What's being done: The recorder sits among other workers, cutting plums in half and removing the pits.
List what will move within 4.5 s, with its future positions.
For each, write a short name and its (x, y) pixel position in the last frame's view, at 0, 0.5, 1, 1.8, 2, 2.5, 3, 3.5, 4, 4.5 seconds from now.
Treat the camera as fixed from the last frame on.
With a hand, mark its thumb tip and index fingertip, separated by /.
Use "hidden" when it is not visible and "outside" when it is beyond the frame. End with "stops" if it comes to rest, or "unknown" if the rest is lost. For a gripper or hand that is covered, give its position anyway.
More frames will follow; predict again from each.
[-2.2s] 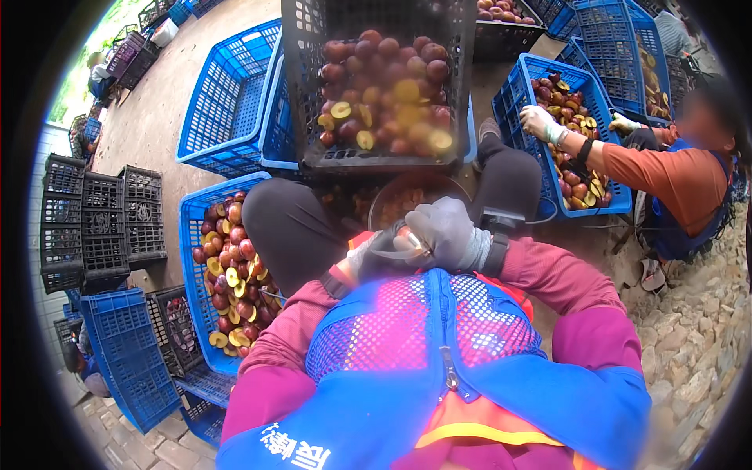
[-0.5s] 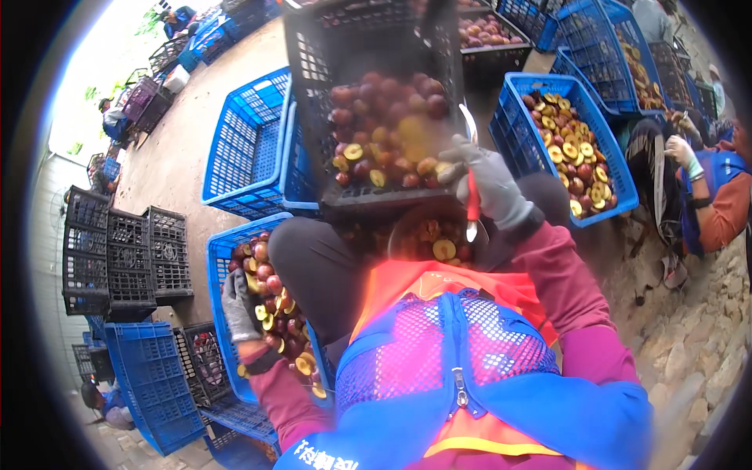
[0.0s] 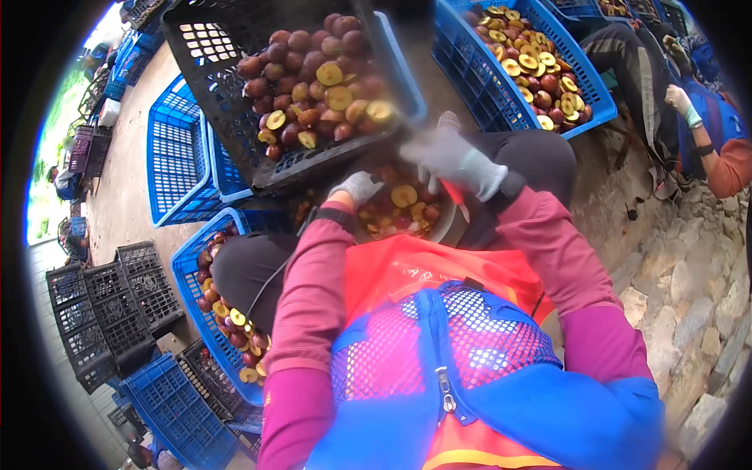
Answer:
red-handled knife: (452, 192) (400, 179) (315, 98) stops
pitting tool with white wrapped handle: hidden hidden hidden hidden hidden hidden (386, 240) (386, 233) (385, 220) (441, 149)
handful of cut plums: (407, 206) (407, 206) (407, 206) (415, 214) (405, 221) (406, 224) (311, 149) (324, 119) stops
left hand: (386, 185)/(377, 185) (387, 200)/(377, 194) (394, 202)/(391, 204) (406, 209)/(401, 207) (394, 204)/(399, 208) (389, 192)/(406, 203) (281, 126)/(309, 131) (371, 176)/(366, 173) (361, 195)/(361, 198) (410, 241)/(406, 236)
right hand: (405, 152)/(410, 163) (400, 191)/(404, 191) (381, 157)/(384, 150) (406, 191)/(408, 195) (395, 192)/(401, 199) (390, 198)/(400, 205) (324, 132)/(313, 115) (393, 230)/(403, 223) (390, 221)/(408, 228) (446, 171)/(448, 186)

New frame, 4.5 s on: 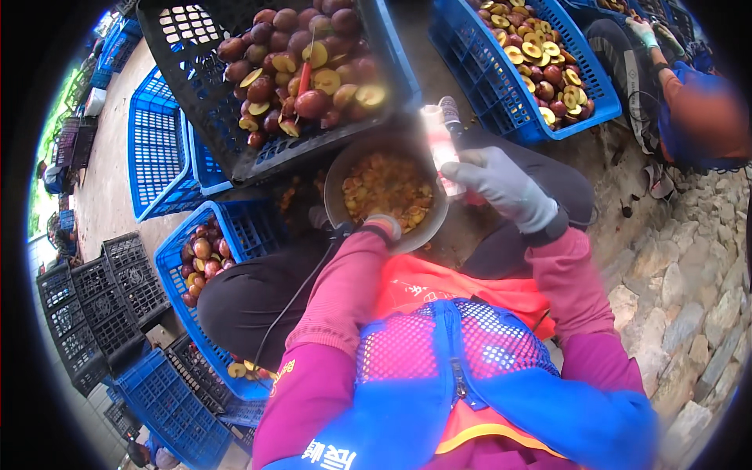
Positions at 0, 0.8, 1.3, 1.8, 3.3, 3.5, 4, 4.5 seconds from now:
pitting tool with white wrapped handle: (442, 149) outside (289, 268) (302, 331) (331, 239) (335, 225) (346, 200) (363, 192)
plum half: hidden (303, 162) (258, 208) (280, 240) (318, 208) (322, 199) (332, 178) hidden
left hand: (399, 233)/(395, 227) (300, 177)/(307, 149) (232, 206)/(246, 176) (234, 233)/(271, 214) (292, 183)/(319, 183) (312, 186)/(321, 189) (344, 178)/(327, 164) (315, 102)/(311, 96)
right hand: (444, 171)/(445, 186) (321, 13)/(315, 23) (334, 234)/(326, 201) (335, 273)/(348, 250) (354, 236)/(361, 222) (351, 231)/(359, 215) (354, 217)/(364, 202) (352, 218)/(355, 211)

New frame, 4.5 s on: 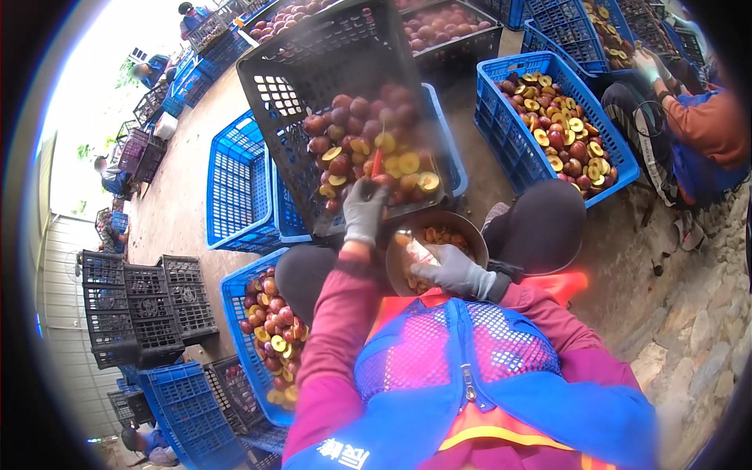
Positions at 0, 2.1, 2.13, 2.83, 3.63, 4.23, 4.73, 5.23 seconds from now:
red-handled knife: (377, 162) (377, 162) (377, 162) (362, 121) (369, 91) stops
pitting tool with white wrapped handle: (419, 253) (425, 278) (422, 278) (425, 264) (406, 226) (402, 249) (396, 261) (396, 296)
plum half: hidden hidden hidden hidden (365, 195) (383, 243) (380, 246) hidden
left hand: (386, 188)/(383, 183) (289, 247)/(268, 236) (303, 227)/(284, 215) (360, 132)/(360, 122) (367, 194)/(363, 179) (394, 246)/(379, 226) (369, 233)/(387, 226) (264, 283)/(265, 280)
right hand: (410, 272)/(412, 269) (423, 290)/(432, 281) (424, 290)/(433, 281) (429, 275)/(439, 268) (402, 238)/(414, 230) (400, 261)/(417, 253) (392, 267)/(407, 260) (392, 306)/(408, 300)

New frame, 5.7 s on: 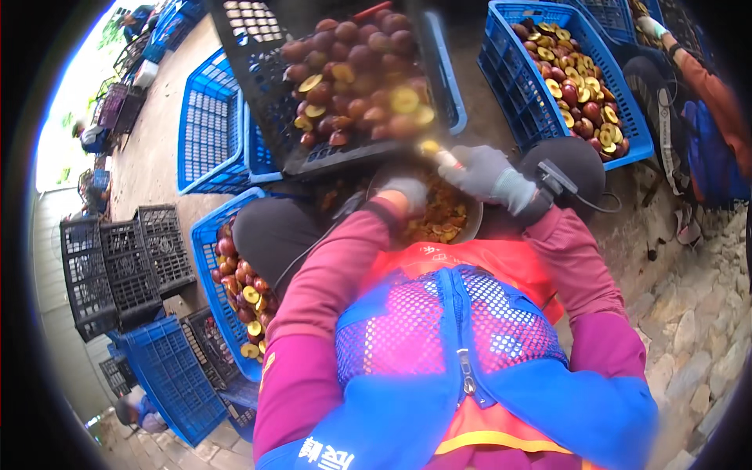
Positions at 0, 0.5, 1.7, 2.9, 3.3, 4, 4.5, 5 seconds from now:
pitting tool with white wrapped handle: (445, 159) (454, 142) (425, 208) (395, 218) (393, 222) (421, 229) (400, 197) (390, 217)
plum half: hidden hidden (352, 187) (370, 203) (379, 205) hidden hidden hidden
split plum: hidden hidden hidden hidden hidden (406, 100) (354, 157) (373, 197)
left hand: (421, 209)/(418, 203) (431, 212)/(430, 208) (340, 170)/(364, 156) (383, 212)/(376, 183) (375, 190)/(380, 181) (413, 104)/(398, 86) (334, 140)/(365, 137) (364, 209)/(375, 180)
right hand: (442, 169)/(451, 164) (452, 152)/(461, 147) (429, 212)/(433, 201) (386, 234)/(407, 225) (388, 232)/(407, 226) (419, 237)/(432, 229) (390, 213)/(411, 202) (386, 235)/(408, 225)

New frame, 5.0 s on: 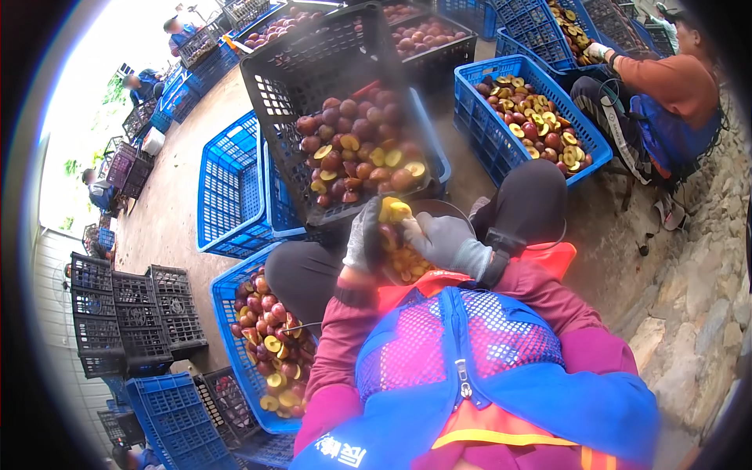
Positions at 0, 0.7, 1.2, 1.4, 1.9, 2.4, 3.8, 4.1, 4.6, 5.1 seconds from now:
pitting tool with white wrapped handle: (408, 223) (413, 231) (409, 248) (393, 251) (424, 227) (447, 199) (419, 211) (419, 222) (423, 225) (425, 197)
split plum: (394, 211) (403, 221) (394, 223) (363, 233) hidden hidden hidden hidden hidden hidden
plum half: hidden hidden hidden hidden hidden (403, 171) (405, 199) (410, 208) hidden hidden
left hand: (388, 221)/(393, 200) (390, 207)/(402, 216) (388, 216)/(399, 222) (351, 221)/(355, 220) (335, 203)/(315, 195) (414, 185)/(410, 172) (379, 187)/(406, 180) (386, 188)/(411, 190) (397, 167)/(394, 156) (389, 173)/(386, 162)
right hand: (407, 234)/(421, 230) (408, 243)/(413, 237) (405, 250)/(415, 270) (393, 252)/(396, 249) (425, 241)/(428, 240) (443, 207)/(444, 203) (414, 221)/(428, 220) (416, 230)/(424, 226) (417, 237)/(416, 244) (420, 204)/(427, 198)

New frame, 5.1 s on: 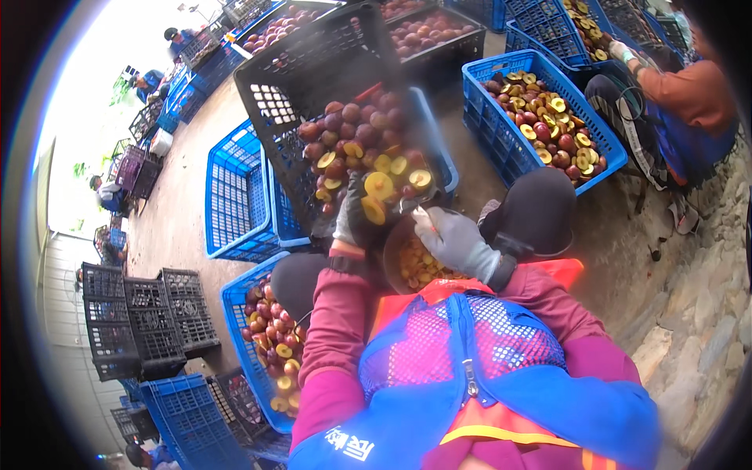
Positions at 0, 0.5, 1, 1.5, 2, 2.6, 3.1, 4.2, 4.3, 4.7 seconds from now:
pitting tool with white wrapped handle: (424, 222) (407, 234) (407, 258) (424, 254) (444, 225) (419, 235) (424, 257) (409, 235) (407, 238) (407, 251)
split plum: (377, 190) (392, 221) (341, 227) hidden hidden hidden hidden hidden hidden hidden
plum half: hidden hidden hidden hidden (369, 186) (402, 223) (409, 239) hidden hidden hidden
plum half: (419, 179) (419, 179) (419, 179) (419, 179) (419, 179) (419, 179) (419, 179) (392, 227) (390, 230) (398, 239)
left hand: (387, 195)/(384, 180) (391, 224)/(397, 209) (323, 221)/(346, 217) (323, 232)/(303, 218) (390, 198)/(384, 178) (408, 227)/(406, 212) (399, 200)/(414, 220) (393, 239)/(391, 213) (381, 235)/(395, 224) (396, 247)/(395, 231)
right hand: (418, 230)/(426, 222) (402, 245)/(415, 240) (406, 256)/(410, 284) (421, 259)/(423, 272) (440, 230)/(437, 242) (418, 239)/(427, 238) (421, 255)/(423, 279) (405, 243)/(418, 238) (403, 250)/(418, 244) (404, 263)/(421, 255)

